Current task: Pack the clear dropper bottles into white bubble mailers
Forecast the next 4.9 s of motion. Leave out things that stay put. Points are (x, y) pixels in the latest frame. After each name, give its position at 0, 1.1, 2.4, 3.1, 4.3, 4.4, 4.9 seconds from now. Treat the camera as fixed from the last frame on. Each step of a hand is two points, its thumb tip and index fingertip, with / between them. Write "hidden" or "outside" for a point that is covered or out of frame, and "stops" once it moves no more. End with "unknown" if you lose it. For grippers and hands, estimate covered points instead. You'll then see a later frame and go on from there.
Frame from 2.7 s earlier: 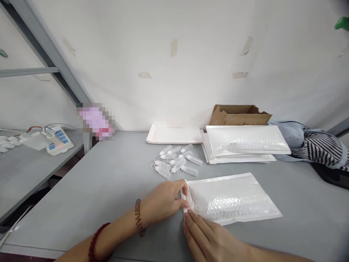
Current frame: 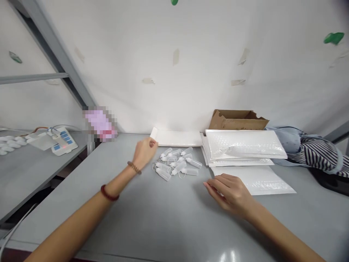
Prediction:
white bubble mailer: (177, 137) (157, 143) (223, 196) stops
clear dropper bottle: (163, 174) (163, 174) (163, 174) (163, 174) (178, 195) (179, 193) hidden
left hand: (158, 145)/(158, 149) (124, 133)/(121, 135) (190, 209)/(197, 209) (192, 210)/(195, 198) (176, 201)/(176, 198) (178, 201)/(179, 196) (183, 201)/(180, 214)
right hand: (208, 183)/(210, 191) (213, 179)/(208, 171) (204, 212)/(196, 173) (202, 206)/(191, 182) (204, 201)/(191, 178) (203, 201)/(190, 179) (202, 203)/(190, 182)

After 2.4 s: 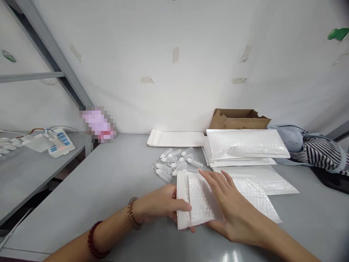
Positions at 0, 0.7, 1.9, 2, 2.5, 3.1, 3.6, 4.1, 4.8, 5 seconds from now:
white bubble mailer: (226, 198) (225, 199) (226, 198) (226, 198) (223, 200) (226, 200) (227, 202) (227, 202) (227, 204) (227, 205)
clear dropper bottle: (163, 175) (163, 175) (180, 197) (181, 194) hidden hidden hidden hidden hidden hidden
clear dropper bottle: (164, 169) (164, 169) (164, 169) (164, 169) (164, 169) (164, 169) (162, 172) (182, 199) hidden hidden
left hand: (193, 212)/(200, 212) (195, 213)/(197, 200) (178, 204)/(178, 200) (180, 203)/(181, 198) (185, 204)/(182, 217) (172, 177)/(178, 178) (157, 173)/(159, 173) (178, 205)/(179, 204) (164, 166)/(167, 169) (159, 162)/(163, 155)
right hand: (206, 214)/(198, 174) (205, 208)/(193, 184) (206, 203)/(193, 180) (206, 203)/(192, 180) (205, 205)/(192, 184) (206, 204)/(193, 182) (206, 206)/(191, 186) stops

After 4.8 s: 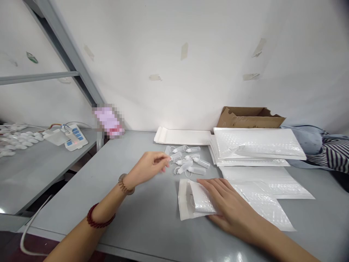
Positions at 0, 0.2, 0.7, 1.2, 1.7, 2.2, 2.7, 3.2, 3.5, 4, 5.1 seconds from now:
white bubble mailer: (234, 202) (235, 203) (235, 203) (235, 203) (234, 204) (232, 203) (233, 203) (224, 199) (212, 205) (232, 220) hidden
clear dropper bottle: (167, 151) (167, 152) (162, 151) (185, 196) hidden hidden hidden hidden hidden hidden hidden
left hand: (171, 162)/(173, 166) (165, 158)/(170, 152) (164, 154)/(165, 153) (185, 204)/(186, 198) (194, 201)/(192, 211) (192, 198)/(193, 212) (191, 203)/(191, 215) (199, 198)/(184, 212) (196, 201)/(182, 229) (200, 227)/(209, 253) (203, 214)/(216, 220)
right hand: (212, 206)/(196, 184) (212, 206)/(196, 184) (212, 206)/(196, 184) (213, 208)/(195, 184) (212, 203)/(198, 182) (212, 206)/(194, 183) (211, 204)/(197, 183) (224, 206)/(221, 176) (222, 209)/(212, 173) (238, 207)/(232, 172) unknown

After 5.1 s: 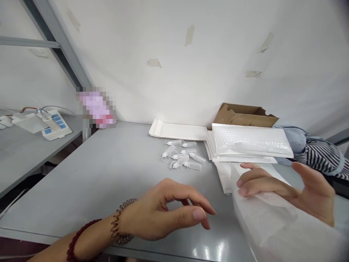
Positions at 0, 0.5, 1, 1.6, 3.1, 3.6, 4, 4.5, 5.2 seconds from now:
white bubble mailer: hidden hidden (263, 231) (216, 193) (224, 193) (223, 191) (223, 192) (222, 191) (219, 195)
left hand: (206, 212)/(217, 217) (190, 173)/(195, 183) (194, 182)/(194, 192) (174, 180)/(168, 195) (175, 199)/(176, 197) (182, 228)/(180, 181) (181, 231)/(177, 179) (182, 230)/(178, 179) (177, 202)/(178, 184)

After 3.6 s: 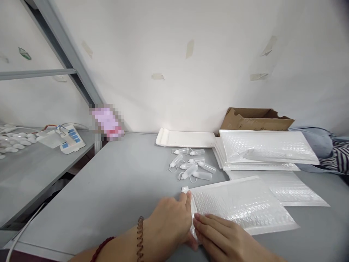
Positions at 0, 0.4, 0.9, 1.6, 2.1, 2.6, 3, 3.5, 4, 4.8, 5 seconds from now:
white bubble mailer: (240, 207) (239, 207) (239, 207) (236, 210) (235, 217) (244, 216) (257, 214) (270, 203) (298, 197) (281, 185) (279, 182)
left hand: (197, 249)/(190, 193) (196, 253)/(187, 191) (197, 252)/(188, 190) (189, 218)/(188, 196) (191, 207)/(188, 196) (186, 205)/(186, 213) (191, 213)/(198, 212) (211, 201)/(213, 213) (247, 192)/(246, 197) (209, 172)/(207, 168) (167, 141)/(166, 139)
right hand: (209, 240)/(194, 235) (206, 243)/(194, 238) (206, 246)/(193, 236) (215, 232)/(205, 196) (235, 236)/(206, 203) (239, 225)/(209, 205) (243, 221)/(220, 205) (253, 205)/(246, 193) (257, 187)/(258, 187) (248, 177)/(250, 180) (243, 182)/(242, 182)

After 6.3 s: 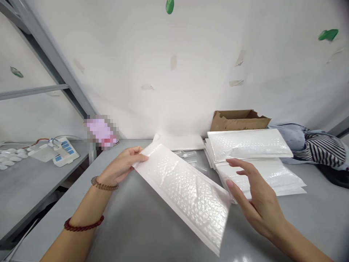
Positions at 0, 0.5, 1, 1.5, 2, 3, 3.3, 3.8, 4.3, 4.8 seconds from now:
white bubble mailer: (185, 193) (228, 203) (243, 206) (238, 208) (240, 204) (241, 224) (242, 218) (241, 220) (245, 224) (243, 225)
clear dropper bottle: (182, 173) (182, 173) (182, 173) (182, 173) (182, 173) (184, 206) hidden hidden hidden hidden
left hand: (151, 158)/(144, 159) (190, 188)/(186, 189) (199, 212)/(202, 191) (202, 221)/(201, 215) (191, 204)/(185, 207) (180, 217)/(180, 212) (188, 210)/(190, 216) (192, 219)/(193, 225) (180, 179)/(187, 181) (191, 181)/(194, 182)
right hand: (230, 181)/(230, 162) (205, 220)/(205, 179) (222, 214)/(202, 179) (223, 214)/(197, 187) (226, 205)/(204, 184) (221, 225)/(199, 192) (213, 220)/(195, 189) (213, 222)/(196, 188) (215, 223)/(198, 188) (216, 224)/(198, 191)

